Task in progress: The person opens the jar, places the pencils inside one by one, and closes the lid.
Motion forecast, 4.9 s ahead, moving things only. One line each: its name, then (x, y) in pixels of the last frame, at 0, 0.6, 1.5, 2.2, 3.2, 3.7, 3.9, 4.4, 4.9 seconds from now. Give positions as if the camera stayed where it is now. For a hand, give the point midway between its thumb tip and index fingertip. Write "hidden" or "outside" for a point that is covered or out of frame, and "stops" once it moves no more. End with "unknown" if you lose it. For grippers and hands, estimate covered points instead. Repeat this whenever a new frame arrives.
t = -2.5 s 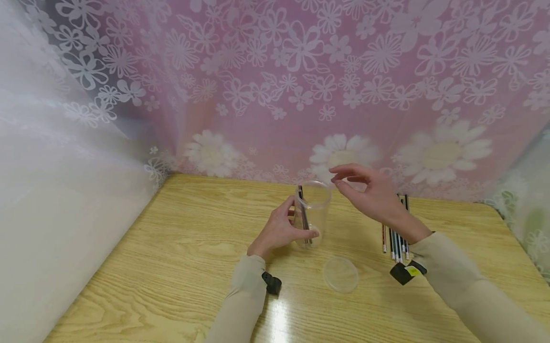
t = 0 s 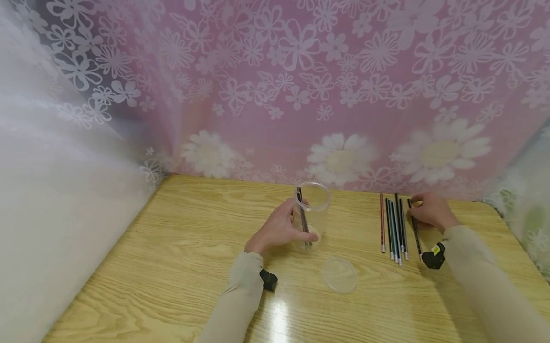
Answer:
black striped pencil: (415, 228) (420, 231) (416, 196) (414, 171) (365, 167) (339, 178) (335, 181) (327, 191) (319, 197)
right hand: (415, 205) (418, 203) (441, 168) (455, 148) (402, 142) (365, 156) (358, 160) (349, 167) (338, 174)

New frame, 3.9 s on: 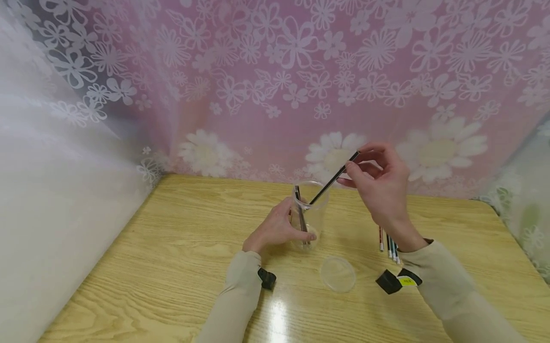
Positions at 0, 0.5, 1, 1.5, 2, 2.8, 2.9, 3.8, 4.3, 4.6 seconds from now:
black striped pencil: (333, 180) (325, 190) (317, 196) (308, 210) (306, 215) (301, 213) (307, 211) stops
right hand: (356, 158) (347, 165) (335, 173) (320, 187) (316, 192) (309, 185) (315, 179) (389, 180) (405, 194) (405, 202)

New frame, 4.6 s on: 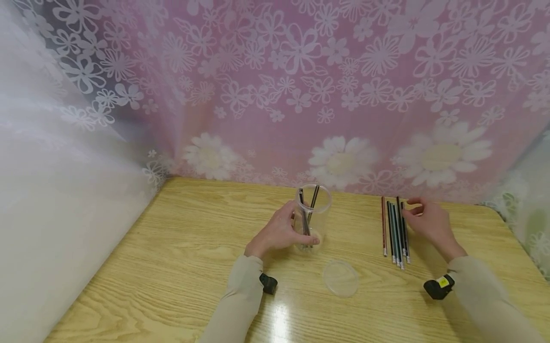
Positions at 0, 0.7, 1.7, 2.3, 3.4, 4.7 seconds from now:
dark blue pencil: (406, 232) (407, 233) (416, 229) (410, 208) (394, 171) (328, 189)
right hand: (409, 206) (410, 210) (424, 199) (428, 180) (429, 149) (349, 170)

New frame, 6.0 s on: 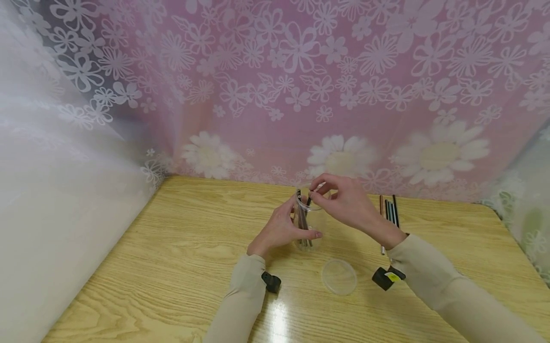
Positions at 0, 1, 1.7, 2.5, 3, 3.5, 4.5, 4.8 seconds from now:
long black pencil with pale stripes: (396, 215) (396, 215) (396, 215) (396, 215) (395, 223) (397, 224) (402, 233) (400, 221)
right hand: (316, 193) (342, 181) (373, 181) (396, 196) (395, 205) (399, 212) (407, 200) (412, 188)

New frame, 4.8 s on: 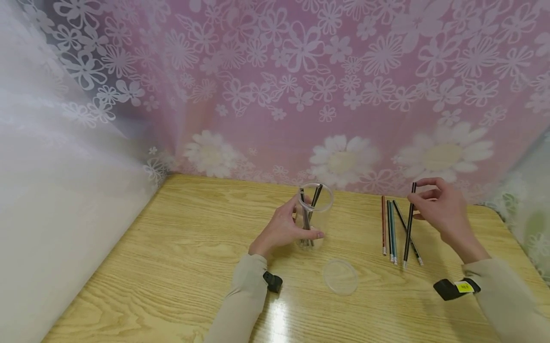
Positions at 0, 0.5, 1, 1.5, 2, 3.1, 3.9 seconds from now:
long black pencil with pale stripes: (409, 226) (405, 202) (405, 186) (393, 176) (355, 177) (320, 187) (308, 214)
right hand: (415, 189) (427, 172) (444, 164) (438, 163) (387, 161) (338, 168) (316, 186)

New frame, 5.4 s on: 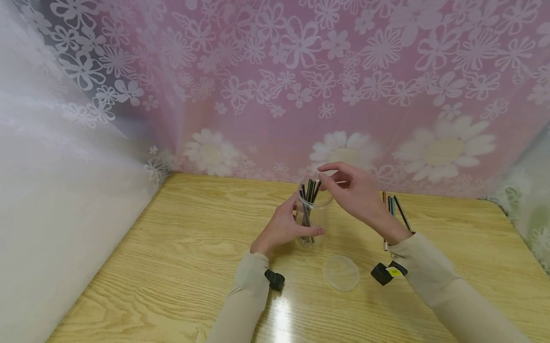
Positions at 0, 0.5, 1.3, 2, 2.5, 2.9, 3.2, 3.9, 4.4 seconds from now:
teal pencil: (392, 210) (392, 210) (392, 210) (392, 210) (393, 228) (394, 230) (403, 229) (403, 226) (403, 208)
right hand: (324, 173) (351, 171) (387, 185) (399, 201) (398, 205) (396, 208) (399, 203) (407, 188) (428, 179)

